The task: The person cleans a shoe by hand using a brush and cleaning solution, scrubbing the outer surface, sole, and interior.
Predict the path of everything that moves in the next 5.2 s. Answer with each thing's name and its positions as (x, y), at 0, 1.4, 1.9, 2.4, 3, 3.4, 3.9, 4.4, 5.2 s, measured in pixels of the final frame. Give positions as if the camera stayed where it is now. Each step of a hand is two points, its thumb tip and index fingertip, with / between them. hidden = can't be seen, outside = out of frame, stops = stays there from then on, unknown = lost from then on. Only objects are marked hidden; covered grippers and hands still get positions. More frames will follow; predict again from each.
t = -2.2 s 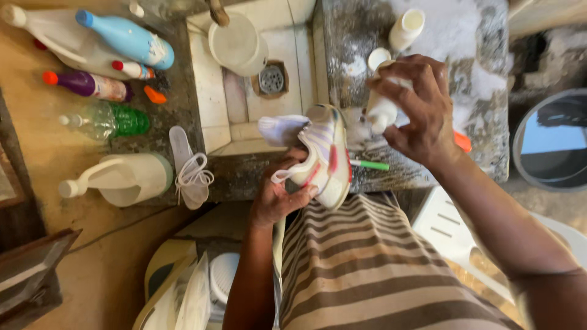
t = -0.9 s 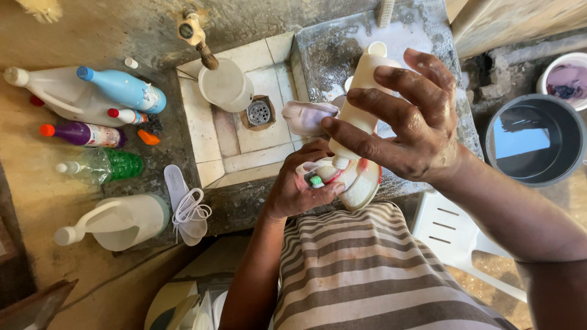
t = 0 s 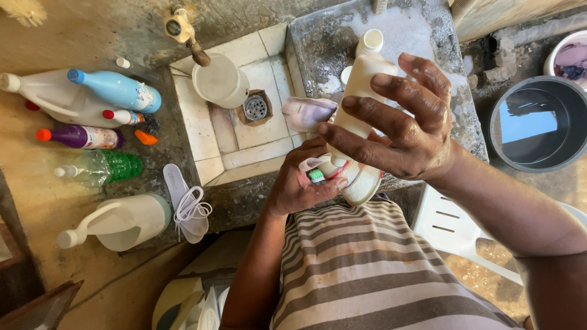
white sneaker with red and lilac accents: (341, 167) (240, 187) (236, 191) (228, 190) stops
green and white scrub brush: (316, 175) (329, 177) (228, 95) (263, 199) (280, 202) (267, 203) (266, 201) (292, 200) (296, 196)
small white squeeze bottle: (360, 108) (333, 140) stops
left hand: (343, 184)/(346, 163) (265, 218)/(258, 210) (268, 217)/(260, 213) (273, 208)/(264, 196) (273, 207)/(266, 200) (274, 212)/(265, 203) (271, 212)/(264, 202) stops
right hand: (335, 140)/(323, 133) (330, 186)/(328, 171) (233, 107)/(225, 91) (262, 200)/(245, 181) (281, 204)/(260, 186) (278, 208)/(250, 193) (276, 208)/(251, 194) (290, 207)/(262, 192) (298, 208)/(278, 192)

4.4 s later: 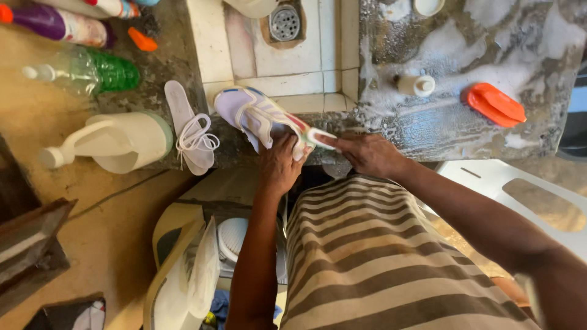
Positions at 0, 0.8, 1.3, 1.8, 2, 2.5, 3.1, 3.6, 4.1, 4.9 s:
white sneaker with red and lilac accents: (261, 117) (257, 115) (262, 116) (258, 111) (261, 110) (255, 112) (272, 135) (296, 166) (289, 139) (292, 149)
green and white scrub brush: (330, 141) (332, 137) (306, 141) (290, 130) (324, 142) (305, 128) (352, 104) (305, 149) (282, 150) (323, 116)
left hand: (304, 147)/(296, 138) (305, 149)/(295, 139) (308, 150)/(299, 136) (305, 151)/(297, 141) (304, 153)/(297, 134) (305, 147)/(295, 135) (277, 164)/(268, 141) (293, 181)/(287, 160) (294, 175)/(290, 155) (286, 166)/(286, 147)
right hand: (333, 152)/(307, 130) (340, 153)/(322, 131) (317, 153)/(295, 130) (306, 147)/(281, 124) (332, 155)/(308, 133) (318, 143)/(303, 120) (360, 115)/(352, 94) (305, 146)/(316, 143) (287, 151)/(287, 135) (313, 119)/(328, 120)

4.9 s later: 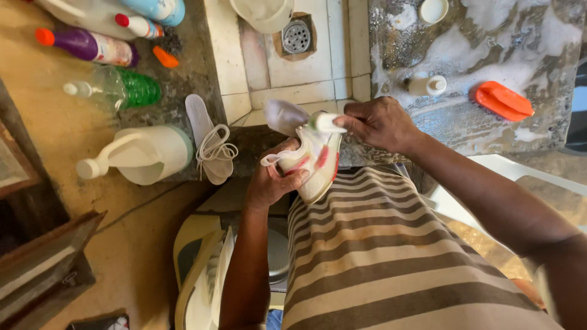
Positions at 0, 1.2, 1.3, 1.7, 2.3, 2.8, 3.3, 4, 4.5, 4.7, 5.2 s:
white sneaker with red and lilac accents: (310, 154) (290, 145) (283, 142) (272, 141) (274, 138) (285, 144) (284, 145) (299, 157) (309, 161) (308, 158) (312, 149)
green and white scrub brush: (338, 123) (296, 80) (280, 46) (276, 71) (268, 112) (285, 136) (304, 129) (325, 143) (335, 145) (335, 155) (316, 162)
left hand: (305, 170)/(304, 152) (289, 162)/(286, 150) (284, 160)/(282, 149) (273, 157)/(259, 146) (273, 150)/(253, 133) (259, 133)/(260, 116) (239, 133)/(256, 117) (300, 170)/(291, 117) (314, 173)/(301, 114) (319, 176)/(307, 115) (321, 175)/(305, 114)
right hand: (329, 125)/(342, 127) (299, 81)/(314, 77) (287, 44)/(297, 39) outside (271, 117)/(291, 124) (287, 128)/(289, 131) (309, 131)/(314, 137) (327, 146)/(335, 139) (333, 145)/(340, 147) (333, 153)/(336, 155) (326, 157)/(334, 159)

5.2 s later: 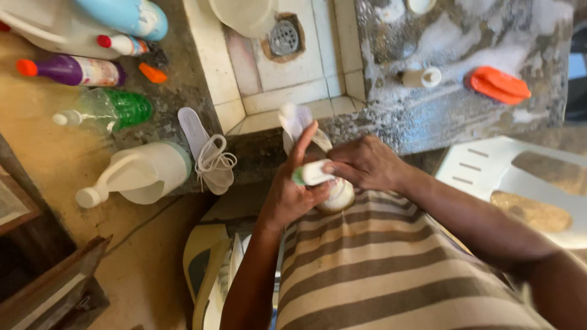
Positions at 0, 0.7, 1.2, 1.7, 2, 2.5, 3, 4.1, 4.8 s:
white sneaker with red and lilac accents: (321, 160) (323, 156) (327, 159) (314, 151) (292, 145) (259, 133) (297, 135) (298, 167) (305, 168)
green and white scrub brush: (324, 171) (318, 173) (347, 168) (327, 105) (253, 17) (258, 59) (298, 146) (303, 147) (314, 150)
left hand: (332, 186)/(312, 125) (330, 187)/(311, 125) (327, 185)/(310, 124) (313, 176)/(296, 121) (282, 165)/(261, 118) (249, 148)/(233, 109) (290, 155)/(269, 103) (300, 186)/(269, 136) (305, 189)/(283, 132)
right hand: (334, 166)/(341, 166) (331, 171)/(344, 171) (342, 165)/(344, 169) (331, 106)/(339, 110) (256, 12)/(269, 8) (262, 61)/(272, 73) (305, 133)/(314, 145) (306, 151)/(318, 139) (312, 154)/(315, 146)

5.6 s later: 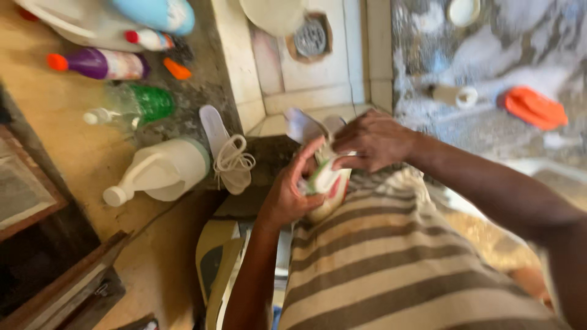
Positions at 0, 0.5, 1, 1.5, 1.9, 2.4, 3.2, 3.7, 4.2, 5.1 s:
white sneaker with red and lilac accents: (328, 172) (329, 159) (327, 162) (324, 161) (329, 169) (318, 126) (309, 119) (310, 118) (315, 114) (311, 119)
green and white scrub brush: (332, 171) (355, 133) (328, 165) (324, 169) (337, 140) (420, 112) (358, 162) (378, 158) (403, 166) (384, 169)
left hand: (330, 193)/(322, 136) (330, 189)/(320, 133) (331, 190)/(320, 131) (329, 192)/(319, 128) (323, 194)/(318, 133) (321, 165)/(311, 121) (323, 150)/(316, 123) (326, 157)/(320, 129) (325, 152)/(319, 123) (326, 149)/(321, 124)
right hand: (335, 171)/(343, 160) (349, 142)/(362, 137) (334, 172)/(345, 155) (330, 174)/(336, 161) (342, 155)/(344, 140) (391, 121)/(383, 128) (357, 166)/(329, 155) (372, 168)/(348, 154) (380, 177)/(357, 154) (366, 170)/(342, 158)

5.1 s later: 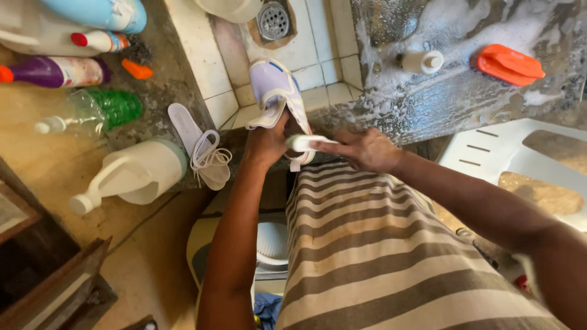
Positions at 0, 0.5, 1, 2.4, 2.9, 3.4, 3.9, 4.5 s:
white sneaker with red and lilac accents: (281, 105) (282, 103) (278, 111) (303, 151) (319, 116) (357, 106) (392, 105) (427, 94)
green and white scrub brush: (319, 144) (326, 134) (355, 109) (374, 144) (483, 170) stops
small white squeeze bottle: (422, 61) (422, 61) (422, 61) (422, 61) (422, 61) (459, 34) (482, 31) (532, 10)
left hand: (300, 134)/(292, 109) (299, 136)/(291, 107) (295, 158)/(284, 136) (273, 151)/(286, 151) (300, 159)/(297, 140) (335, 144)/(335, 118) (382, 138)/(389, 95) (420, 132)/(434, 81)
right hand: (344, 150)/(315, 141) (343, 142)/(316, 130) (350, 123)/(343, 101) (380, 122)/(392, 119) (419, 106)/(459, 75) (446, 51)/(476, 7) (464, 49)/(461, 27) (507, 45)/(502, 26)

